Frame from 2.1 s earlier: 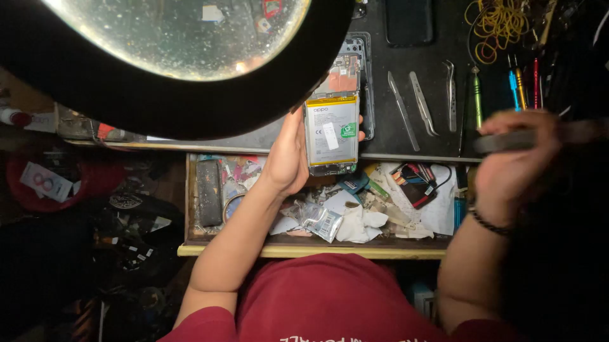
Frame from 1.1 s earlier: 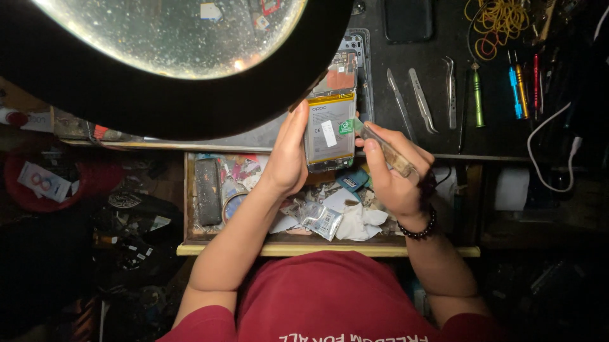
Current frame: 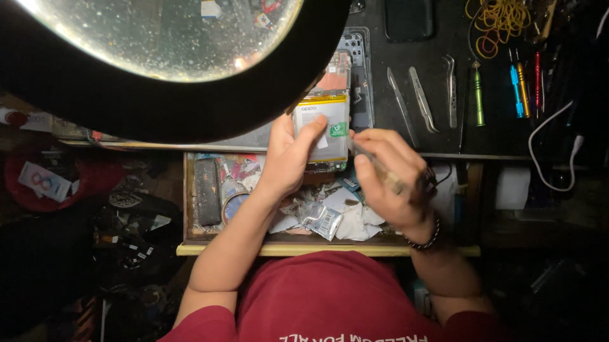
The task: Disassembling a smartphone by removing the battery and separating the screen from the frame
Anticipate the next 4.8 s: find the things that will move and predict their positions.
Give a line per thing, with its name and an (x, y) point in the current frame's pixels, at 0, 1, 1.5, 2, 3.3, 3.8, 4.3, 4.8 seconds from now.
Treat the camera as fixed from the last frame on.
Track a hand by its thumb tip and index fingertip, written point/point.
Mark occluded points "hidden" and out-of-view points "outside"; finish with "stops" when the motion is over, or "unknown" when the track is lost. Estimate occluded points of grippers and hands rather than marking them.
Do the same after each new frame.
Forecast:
opened smartphone body: (322, 111) (324, 112) (337, 128) (336, 132) (316, 112) (316, 112) (316, 108) (315, 106)
silver phone battery with yellow edges: (322, 128) (323, 129) (335, 142) (333, 148) (319, 121) stops
flat metal pry tool with taped handle: (379, 167) (387, 168) (368, 161) (351, 171) (497, 110) (477, 123) (477, 124) (473, 128)
left hand: (326, 121)/(327, 102) (329, 113)/(333, 104) (335, 130)/(336, 111) (311, 116)/(337, 126) (330, 132)/(331, 103) (336, 125)/(330, 100) (324, 112)/(326, 91) (318, 109)/(329, 94)
right hand: (361, 151)/(354, 149) (382, 153)/(366, 121) (365, 137)/(352, 116) (355, 141)/(342, 130) (501, 108)/(502, 106) (479, 121)/(481, 115) (480, 122)/(487, 114) (477, 127)/(481, 113)

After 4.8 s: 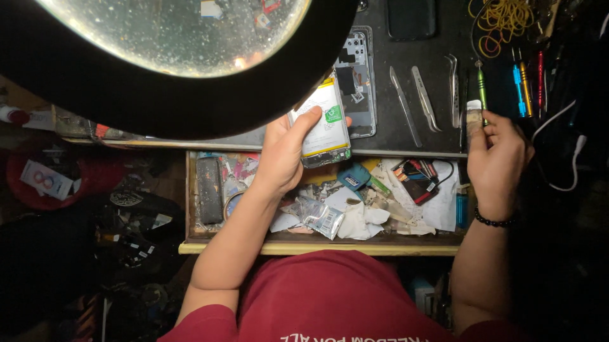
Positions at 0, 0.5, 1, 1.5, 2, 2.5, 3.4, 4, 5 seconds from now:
opened smartphone body: (317, 106) (317, 108) (322, 108) (321, 108) (318, 104) (317, 104) (316, 104) (319, 106) (330, 108)
silver phone battery with yellow edges: (320, 118) (321, 118) (325, 119) (324, 115) (324, 110) (323, 110) (321, 111) (324, 112) (333, 121)
thin steel scalpel: (405, 106) (405, 106) (403, 97) (404, 96) (383, 144) (373, 140) (365, 137) (383, 134) (387, 133)
left hand: (320, 109)/(331, 95) (322, 113)/(332, 96) (336, 122)/(332, 95) (329, 123)/(335, 91) (327, 120)/(329, 82) (328, 120)/(320, 82) (328, 120)/(329, 89) (331, 121)/(330, 87) (338, 132)/(329, 92)
right hand: (478, 127)/(483, 113) (478, 132)/(483, 117) (402, 118)/(411, 116) (406, 116)/(414, 112) (378, 144)/(366, 126) (370, 142)/(356, 123) (364, 143)/(350, 124) (362, 143)/(372, 117) (371, 134)/(369, 137)

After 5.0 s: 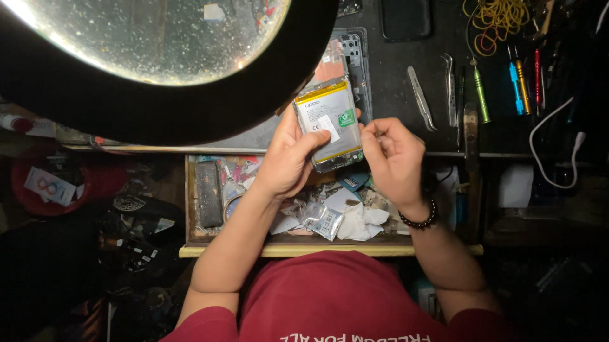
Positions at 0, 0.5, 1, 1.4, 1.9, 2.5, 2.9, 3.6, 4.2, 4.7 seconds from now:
thin steel scalpel: (377, 134) (364, 133) (376, 132) (380, 134) (375, 132) (374, 130) (381, 117) (417, 101) (399, 107) (398, 106)
left hand: (333, 133)/(324, 93) (330, 130)/(323, 93) (331, 131)/(324, 93) (334, 134)/(329, 96) (324, 129)/(320, 101) (330, 125)/(326, 104) (295, 98)/(344, 97) (289, 100)/(340, 98) stops
right hand: (367, 134)/(365, 138) (361, 127)/(362, 129) (351, 131)/(363, 128) (367, 122)/(365, 128) (357, 123)/(360, 118) (362, 118)/(360, 125) (353, 120)/(362, 118) (420, 108)/(417, 100) (404, 116)/(401, 109) (403, 117)/(406, 118)

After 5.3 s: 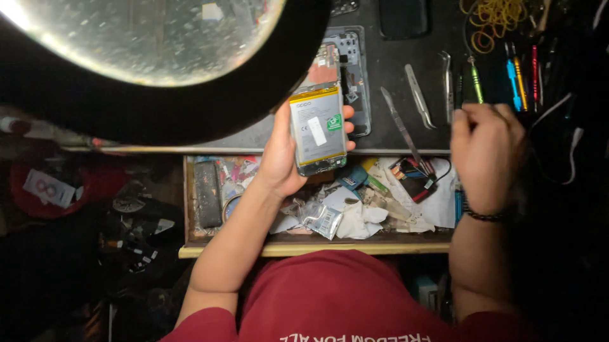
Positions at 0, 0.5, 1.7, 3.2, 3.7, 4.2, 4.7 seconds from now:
silver phone battery with yellow edges: (318, 126) (318, 126) (319, 128) (317, 132) (318, 134) (319, 135) (320, 139)
flat metal pry tool with taped handle: (468, 134) (469, 134) (390, 155) (374, 173) (385, 164) (388, 153) (387, 158)
left hand: (290, 98)/(340, 98) (282, 99)/(341, 100) (289, 101)/(340, 102) (298, 107)/(334, 117) (311, 108)/(328, 130) (288, 105)/(318, 102) (277, 117)/(304, 106)
right hand: (463, 114)/(462, 108) (462, 132)/(478, 139) (375, 150)/(379, 139) (351, 159)/(346, 164) (360, 147)/(346, 151) (364, 143)/(353, 145) (363, 149)/(352, 155)

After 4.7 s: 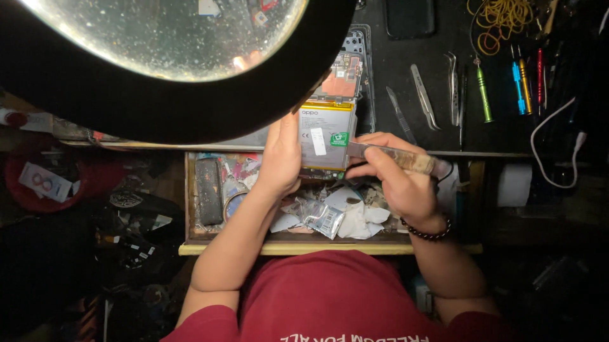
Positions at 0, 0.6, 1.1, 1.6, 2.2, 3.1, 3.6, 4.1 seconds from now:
flat metal pry tool with taped handle: (397, 158) (396, 171) (402, 161) (391, 163) (387, 163) (395, 161) (391, 145) (416, 173)
left hand: (283, 114)/(309, 103) (357, 158)/(325, 86) (361, 161)/(329, 82) (349, 143)/(325, 82) (348, 144)/(335, 80) (358, 152)/(326, 80) (347, 150)/(333, 89) (340, 143)/(323, 100)
right hand: (370, 148)/(358, 154) (367, 154)/(361, 158) (370, 153)/(368, 153) (358, 156)/(354, 152) (356, 158)/(351, 160) (373, 141)/(372, 138) (368, 135)/(365, 138) (391, 155)/(384, 109)

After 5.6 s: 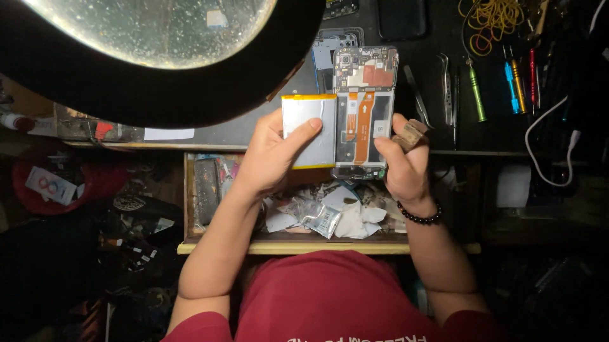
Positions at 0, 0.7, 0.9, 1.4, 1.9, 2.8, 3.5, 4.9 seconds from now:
opened smartphone body: (364, 114) (367, 121) (360, 121) (397, 113) (388, 117) (377, 121) (370, 123) (321, 119)
silver phone battery with yellow edges: (309, 131) (314, 144) (321, 149) (291, 128) (268, 111) (267, 115) (268, 112) (262, 117)
flat metal pry tool with taped handle: (409, 136) (403, 141) (403, 141) (436, 138) (429, 140) (419, 140) (410, 140) (520, 129)
left hand: (326, 115)/(324, 126) (322, 142)/(316, 131) (331, 157)/(328, 153) (252, 120)/(261, 107) (259, 124)/(259, 109) (278, 130)/(263, 101) (283, 117)/(263, 102) (277, 99)/(335, 94)
right hand: (368, 134)/(369, 114) (362, 130)/(365, 139) (360, 131)/(363, 143) (387, 127)/(391, 136) (386, 126)/(387, 138) (374, 126)/(376, 146) (370, 124)/(374, 150) (513, 135)/(525, 124)

